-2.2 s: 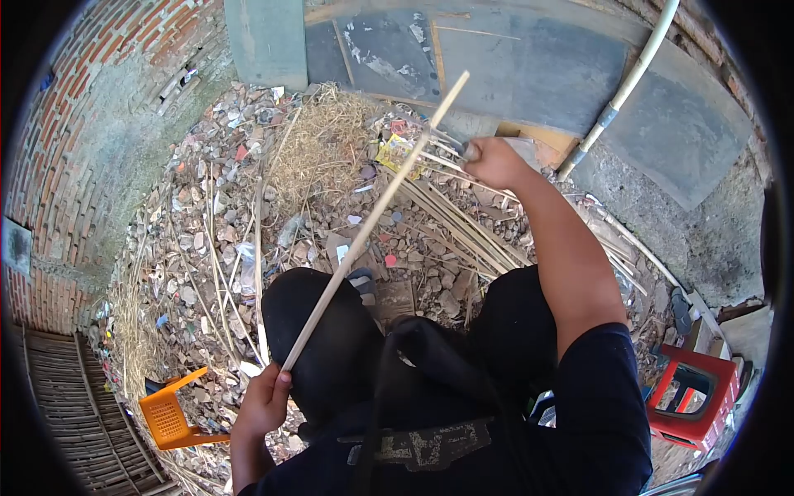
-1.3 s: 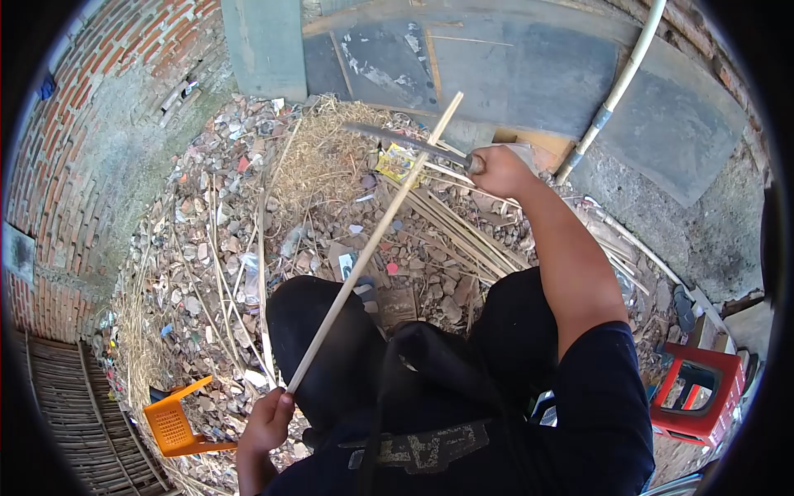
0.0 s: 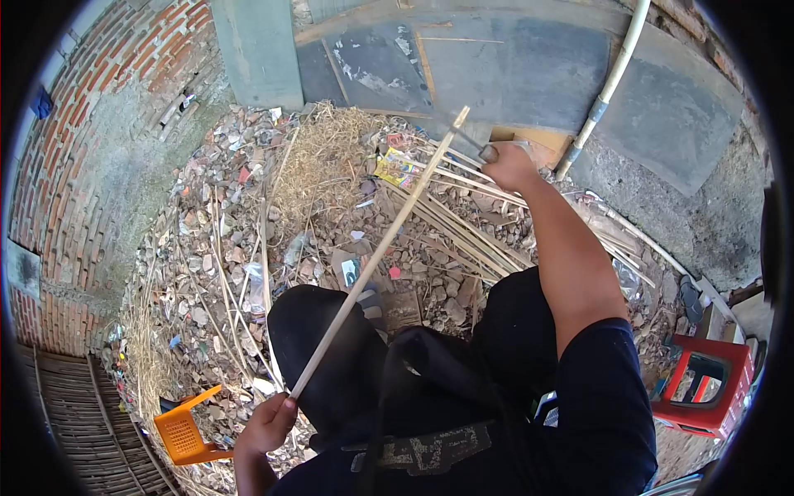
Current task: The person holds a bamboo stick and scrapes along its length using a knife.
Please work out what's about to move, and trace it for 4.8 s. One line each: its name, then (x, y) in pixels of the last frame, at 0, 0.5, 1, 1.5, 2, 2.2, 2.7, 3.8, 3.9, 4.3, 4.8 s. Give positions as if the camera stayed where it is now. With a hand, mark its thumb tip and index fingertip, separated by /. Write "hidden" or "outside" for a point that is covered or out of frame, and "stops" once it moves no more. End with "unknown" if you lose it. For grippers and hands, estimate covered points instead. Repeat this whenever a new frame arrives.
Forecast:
long thin bamboo stick: (380, 252) (390, 251) (379, 250) (383, 248) (396, 253) (399, 250) (396, 253) (359, 186) (369, 195) (369, 236) (337, 215)
long knife with wooden handle: (457, 131) (499, 124) (469, 120) (455, 132) (522, 86) (510, 92) (514, 89) (377, 129) (352, 174) (355, 193) (347, 205)
left hand: (289, 399)/(292, 419) (285, 401)/(287, 420) (286, 399)/(286, 418) (287, 397)/(287, 416) (285, 397)/(283, 417) (285, 399)/(284, 418) (284, 398)/(281, 414) (299, 372)/(298, 374) (299, 370)/(300, 374) (296, 393)/(284, 398) (301, 389)/(296, 392)
right hand: (489, 163)/(490, 155) (505, 158)/(514, 152) (494, 159)/(499, 150) (483, 160)/(486, 151) (500, 117)/(503, 131) (492, 126)/(500, 139) (495, 128)/(498, 134) (443, 173)/(450, 164) (431, 199)/(433, 182) (430, 209)/(428, 188) (428, 215)/(426, 196)

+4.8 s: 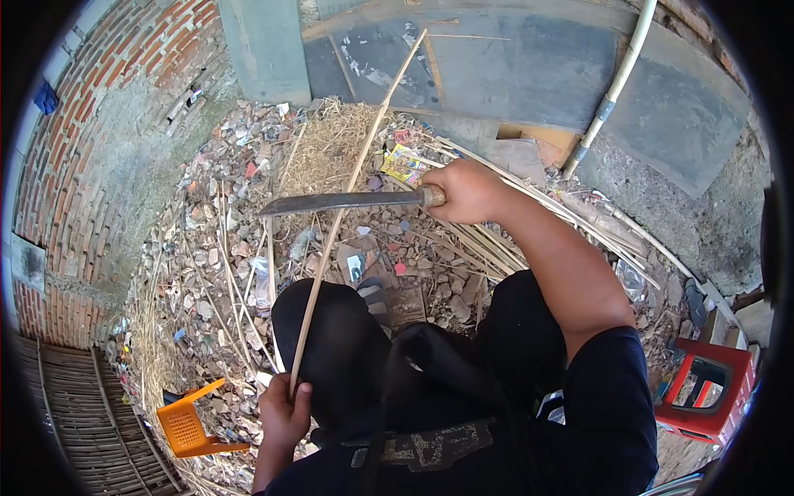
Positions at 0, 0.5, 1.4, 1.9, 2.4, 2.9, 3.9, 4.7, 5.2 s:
long thin bamboo stick: (342, 210) (324, 197) (367, 232) (373, 214) (375, 210) (363, 213) (366, 220) (381, 212) (394, 203)
long knife with wooden handle: (352, 200) (353, 206) (359, 220) (355, 194) (338, 249) (342, 211) (370, 171) (382, 174) (390, 151)
left hand: (303, 383)/(298, 386) (295, 375)/(293, 380) (306, 394)/(292, 402) (305, 376)/(296, 388) (306, 376)/(297, 386) (308, 374)/(299, 385) (300, 371)/(292, 386) stops
right hand: (434, 211)/(432, 192) (434, 215)/(434, 197) (433, 225)/(435, 208) (433, 212)/(435, 202) (424, 236)/(421, 223) (421, 218)/(421, 213) (437, 193)/(440, 184) (444, 196)/(440, 187) (462, 179)/(460, 167)

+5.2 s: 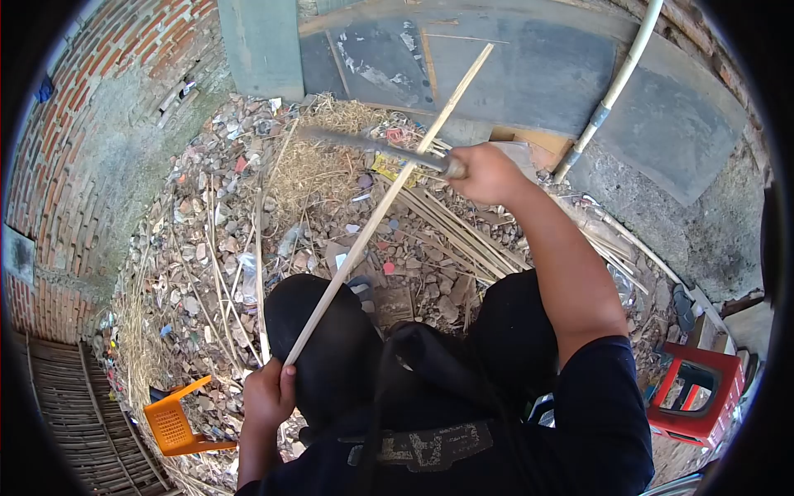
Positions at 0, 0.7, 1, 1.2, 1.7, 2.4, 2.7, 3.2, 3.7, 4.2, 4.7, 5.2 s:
long thin bamboo stick: (386, 202) (363, 217) (371, 205) (364, 209) (359, 211) (359, 212) (367, 210) (362, 201) (359, 207) (353, 211) (357, 209) (360, 202)
long knife with wooden handle: (385, 149) (393, 146) (370, 168) (363, 183) (356, 177) (349, 180) (329, 235) (327, 215) (351, 159) (361, 159) (367, 156) (385, 150)
right hand: (456, 180)/(454, 168) (434, 184)/(438, 175) (449, 189)/(445, 174) (444, 197)/(442, 183) (428, 204)/(428, 192) (422, 218)/(419, 207) (417, 228)/(415, 216) (407, 219)/(400, 210) (419, 207)/(422, 199) (427, 192)/(429, 185) (430, 199)/(430, 189) (429, 191)/(426, 180)

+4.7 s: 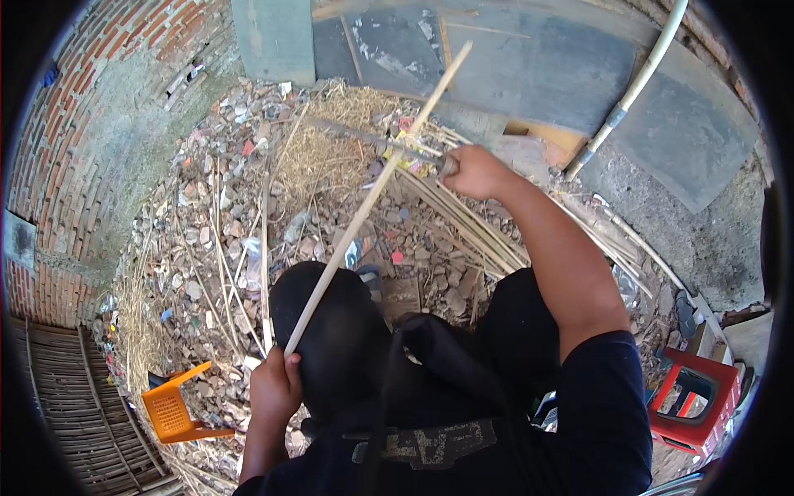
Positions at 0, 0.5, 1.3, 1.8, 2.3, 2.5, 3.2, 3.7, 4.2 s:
long thin bamboo stick: (372, 196) (376, 189) (386, 187) (380, 191) (382, 199) (396, 196) (383, 196) (380, 183) (370, 183)
long knife with wooden handle: (385, 141) (404, 136) (394, 135) (391, 132) (414, 122) (367, 213) (450, 111) (418, 104) (404, 125)
right hand: (447, 188)/(447, 178) (447, 181)/(444, 169) (464, 174)/(465, 164) (456, 181)/(461, 169) (466, 170)/(465, 163) (457, 203)/(454, 192) (481, 157)/(482, 150) (476, 157)/(482, 140) (453, 173)/(458, 165)

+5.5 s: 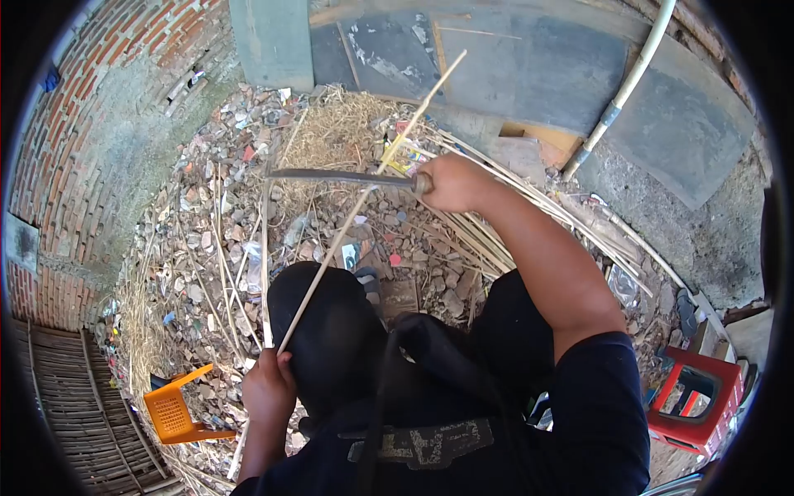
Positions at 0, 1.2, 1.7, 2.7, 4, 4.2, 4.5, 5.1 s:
long thin bamboo stick: (361, 201) (384, 199) (378, 194) (359, 193) (366, 189) (373, 193) (374, 197) (386, 190)
long knife with wooden handle: (351, 176) (340, 191) (326, 234) (358, 162) (390, 113) (381, 139) (431, 114) (438, 118)
right hand: (428, 196)/(426, 188) (424, 209)/(425, 198) (418, 221)/(411, 211) (438, 196)/(434, 187) (451, 167)/(447, 158) (455, 175)/(454, 161) (464, 158)/(462, 151) (482, 156)/(478, 145)

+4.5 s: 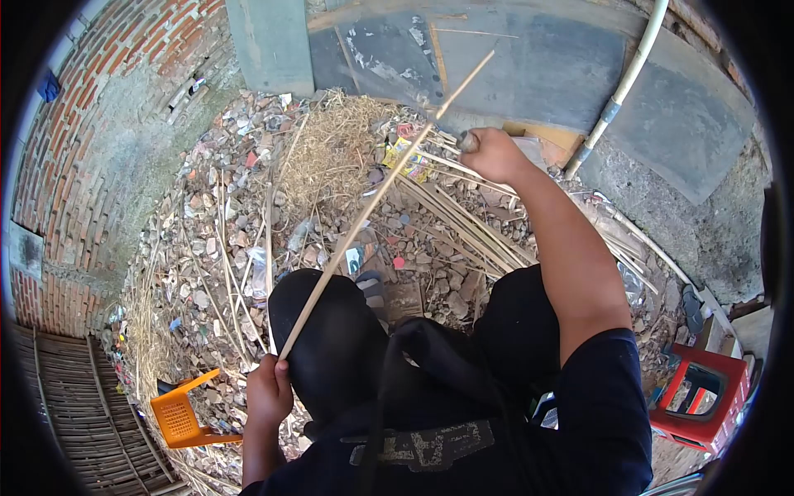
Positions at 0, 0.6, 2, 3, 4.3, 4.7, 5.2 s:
long knife with wooden handle: (429, 117) (436, 120) (341, 216) (380, 156) (354, 203) (348, 194) (348, 217)
right hand: (463, 160)/(461, 152) (481, 157)/(477, 146) (431, 213)/(428, 202) (439, 182)/(438, 171) (441, 206)/(439, 193) (433, 205)/(433, 196) (434, 212)/(435, 198)

